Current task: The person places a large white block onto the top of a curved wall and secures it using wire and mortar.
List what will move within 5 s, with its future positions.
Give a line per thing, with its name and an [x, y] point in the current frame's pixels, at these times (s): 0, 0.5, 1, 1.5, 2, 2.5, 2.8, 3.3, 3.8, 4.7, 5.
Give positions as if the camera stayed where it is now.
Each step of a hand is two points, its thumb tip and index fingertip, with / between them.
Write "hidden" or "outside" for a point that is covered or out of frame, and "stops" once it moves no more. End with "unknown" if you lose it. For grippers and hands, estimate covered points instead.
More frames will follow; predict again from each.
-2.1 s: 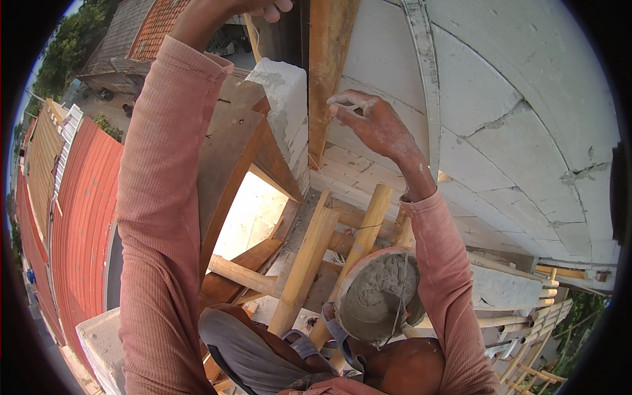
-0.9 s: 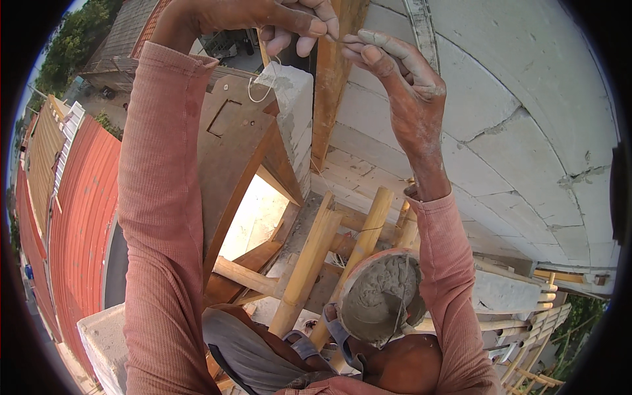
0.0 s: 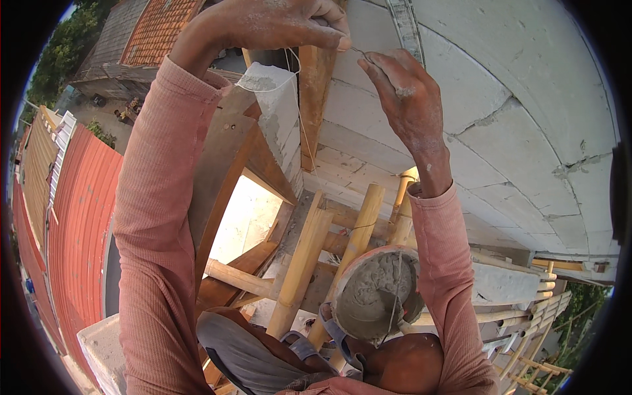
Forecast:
thin white string: [295, 84] [307, 99] [294, 107] [228, 49] [225, 48] [282, 61] [269, 51] [293, 61] [302, 72] [309, 90] [304, 94]
left hand: [348, 45]/[331, 50] [360, 33]/[344, 34] [348, 44]/[344, 48] outside outside outside outside outside outside outside outside
right hand: [365, 70]/[369, 57] [372, 63]/[377, 80] [379, 63]/[380, 86] [379, 68]/[371, 71] [367, 79]/[364, 79] [359, 87]/[359, 87] [356, 91]/[355, 91] [349, 99]/[352, 95] [304, 0]/outside outside outside

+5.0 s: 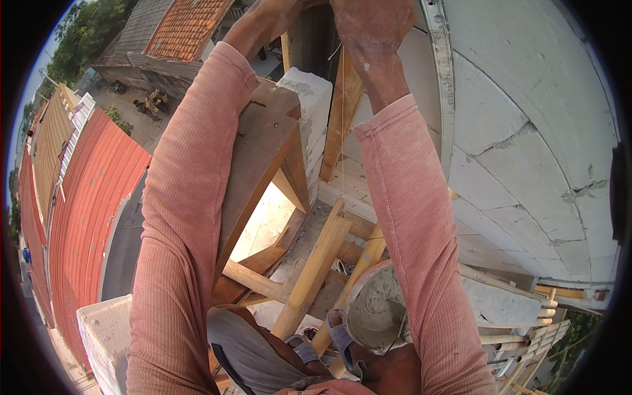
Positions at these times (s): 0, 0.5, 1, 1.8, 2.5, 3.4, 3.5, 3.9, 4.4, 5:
right hand: outside outside outside [360, 73]/[360, 58] [358, 94]/[357, 80] [344, 105]/[347, 90] [345, 105]/[348, 91] [352, 106]/[353, 93] [364, 63]/[367, 53] [367, 75]/[367, 66]

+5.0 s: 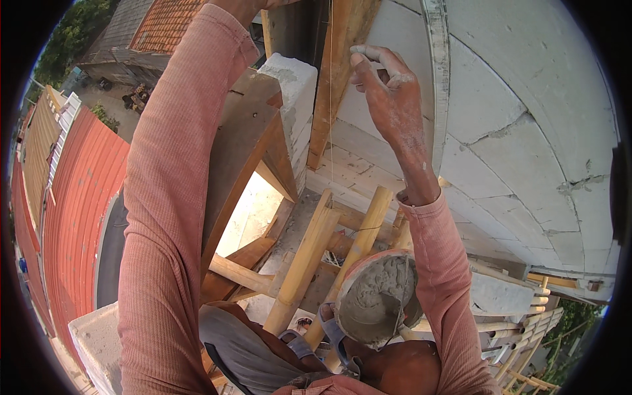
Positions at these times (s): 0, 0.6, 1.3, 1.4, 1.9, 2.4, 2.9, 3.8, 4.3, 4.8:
right hand: [355, 60]/[355, 50] [355, 71]/[353, 66] [356, 79]/[354, 73] [356, 80]/[354, 73] [357, 85]/[354, 79] [346, 89]/[347, 82] [354, 91]/[351, 85] [349, 93]/[347, 89] [349, 93]/[348, 89] [358, 68]/[354, 66]

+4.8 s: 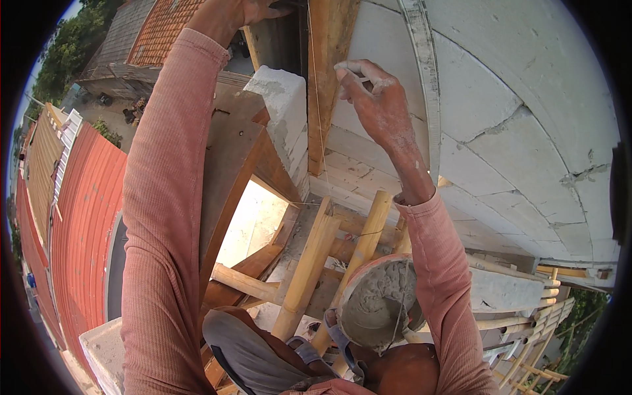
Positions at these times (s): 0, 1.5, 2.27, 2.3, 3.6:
thin white string: [318, 97] [280, 60] [293, 56] [293, 56] hidden
right hand: [344, 75]/[341, 72] [382, 112]/[375, 109] [345, 66]/[338, 62] [346, 61]/[340, 56] [336, 23]/[350, 13]

